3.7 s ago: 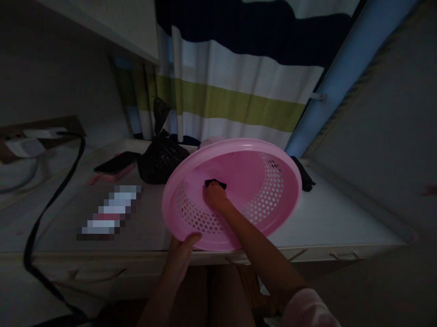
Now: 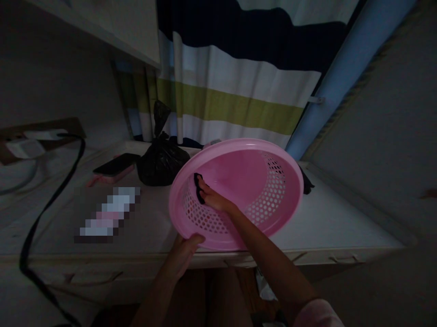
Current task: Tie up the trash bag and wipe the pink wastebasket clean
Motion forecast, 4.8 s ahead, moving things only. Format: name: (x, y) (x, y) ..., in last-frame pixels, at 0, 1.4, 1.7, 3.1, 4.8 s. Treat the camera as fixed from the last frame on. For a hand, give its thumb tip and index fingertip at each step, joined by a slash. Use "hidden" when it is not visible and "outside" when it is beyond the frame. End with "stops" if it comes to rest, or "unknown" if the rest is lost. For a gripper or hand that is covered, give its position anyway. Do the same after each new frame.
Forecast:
small black wiping cloth: (199, 187) (198, 189) (198, 183) (200, 178) (208, 168)
right hand: (199, 191)/(195, 177) (193, 189)/(192, 173) (199, 177)/(194, 167) (200, 177)/(196, 165) (207, 173)/(210, 155)

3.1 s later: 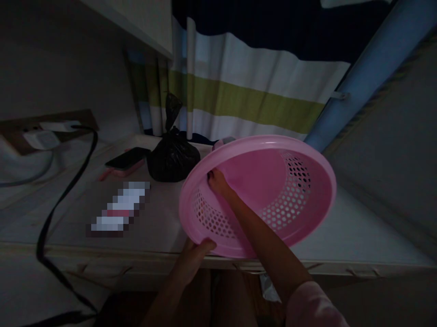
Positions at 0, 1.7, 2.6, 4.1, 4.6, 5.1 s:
pink plastic wastebasket: (256, 194) (256, 200) (252, 198) (254, 198) (253, 196) (240, 190)
small black wiping cloth: (210, 176) (219, 166) (213, 174) hidden (214, 170) (223, 179)
left hand: (213, 242)/(211, 222) (212, 236)/(208, 214) (213, 235)/(207, 211) (215, 235)/(209, 213) (215, 235)/(208, 213) (196, 214)/(199, 205)
right hand: (210, 175)/(206, 163) (218, 172)/(221, 153) (213, 185)/(214, 163) unknown

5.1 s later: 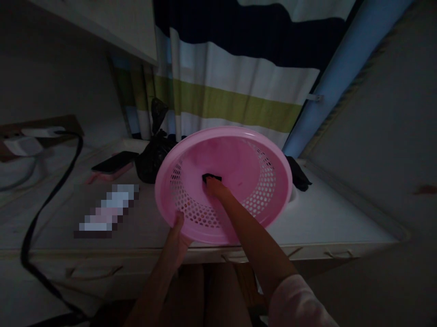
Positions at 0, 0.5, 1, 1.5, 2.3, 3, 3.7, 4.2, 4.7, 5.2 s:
pink plastic wastebasket: (224, 185) (222, 188) (223, 186) (220, 182) (231, 188) (233, 187) (234, 189) (235, 190) (229, 182) (237, 189)
small black wiping cloth: (211, 178) (211, 179) (211, 181) (192, 180) (209, 182) (195, 181) (202, 185) (194, 183) (199, 183) (213, 182)
left hand: (183, 209)/(187, 202) (169, 206)/(177, 199) (193, 224)/(187, 205) (198, 227)/(197, 210) (202, 231)/(200, 217) (202, 230)/(200, 218) (202, 232)/(199, 222) stops
right hand: (205, 183)/(205, 180) (205, 187)/(205, 184) (204, 189)/(204, 186) (198, 190)/(189, 173) (208, 192)/(203, 182) (194, 183)/(190, 166) (204, 195)/(198, 180) (190, 178)/(189, 163) (195, 193)/(194, 182) (206, 184)/(206, 185)

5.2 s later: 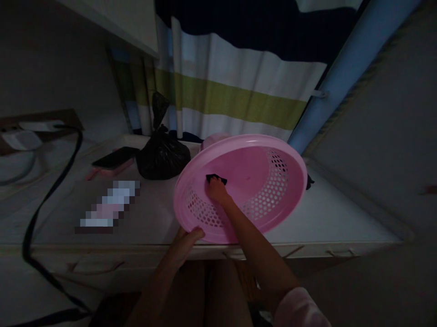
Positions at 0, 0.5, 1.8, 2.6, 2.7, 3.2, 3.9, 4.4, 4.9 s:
pink plastic wastebasket: (240, 187) (243, 188) (249, 192) (243, 189) (242, 188) (243, 187) (243, 188) (242, 188) (229, 184)
small black wiping cloth: (215, 179) hidden (223, 177) (242, 169) (242, 170) (208, 175) (202, 168) (200, 168) (209, 177)
right hand: (208, 181)/(208, 182) (199, 166)/(193, 163) (221, 183)/(220, 180) (234, 179)/(230, 180) (235, 179)/(231, 180) (210, 180)/(205, 170) (199, 162)/(198, 152) (196, 171)/(198, 153) (204, 184)/(202, 179)

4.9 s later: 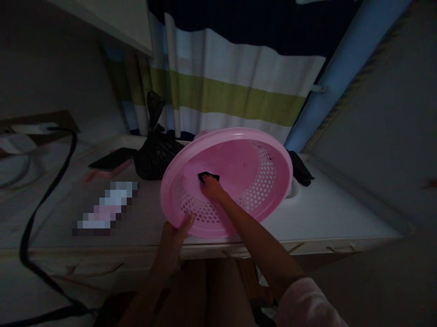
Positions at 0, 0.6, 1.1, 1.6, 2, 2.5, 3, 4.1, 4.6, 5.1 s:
pink plastic wastebasket: (226, 183) (219, 180) (229, 187) (231, 185) (227, 184) (232, 185) (238, 188) (253, 187) (249, 183) (251, 161)
small black wiping cloth: (207, 176) (201, 181) (204, 172) (202, 182) (192, 176) (214, 173) (240, 169) (223, 178) (223, 167) (222, 156)
left hand: (194, 214)/(193, 209) (190, 219)/(184, 203) (192, 223)/(187, 209) (195, 223)/(191, 208) (195, 222)/(191, 210) (193, 222)/(188, 209) (196, 221)/(195, 212) (202, 213)/(201, 195) (184, 174)/(186, 150) (207, 98)/(212, 111)
right hand: (202, 183)/(201, 178) (201, 189)/(196, 181) (205, 180)/(199, 169) (205, 193)/(196, 179) (193, 180)/(188, 168) (210, 179)/(209, 176) (231, 178)/(230, 179) (222, 181)/(221, 180) unknown

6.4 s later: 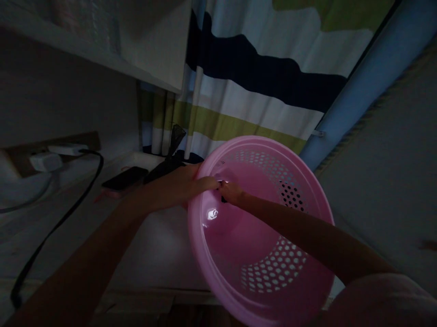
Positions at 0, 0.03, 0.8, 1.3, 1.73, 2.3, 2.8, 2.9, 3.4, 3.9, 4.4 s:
pink plastic wastebasket: (258, 229) (257, 231) (263, 234) (269, 239) (273, 241) (275, 245) (272, 239) (271, 241) (276, 250) (274, 239) (272, 244)
small black wiping cloth: (223, 192) (222, 192) (226, 181) (219, 196) (229, 186) (226, 190) (221, 192) (221, 195) (219, 197) (218, 200) (222, 193)
left hand: (216, 189)/(222, 187) (214, 194)/(221, 190) (209, 241)/(220, 212) (214, 247)/(224, 213) (219, 253)/(232, 216) (219, 256)/(229, 217) (218, 251)/(226, 217) (219, 251)/(228, 217) (223, 266)/(233, 222) (224, 259)/(229, 216) (220, 269)/(224, 224)
right hand: (222, 191)/(218, 188) (222, 192)/(218, 188) (227, 187)/(222, 178) (215, 202)/(211, 200) (224, 192)/(217, 187) (223, 197)/(214, 192) (217, 201)/(209, 197) (214, 207)/(208, 204) (222, 198)/(214, 196) (215, 213)/(207, 213) (217, 196)/(209, 194)

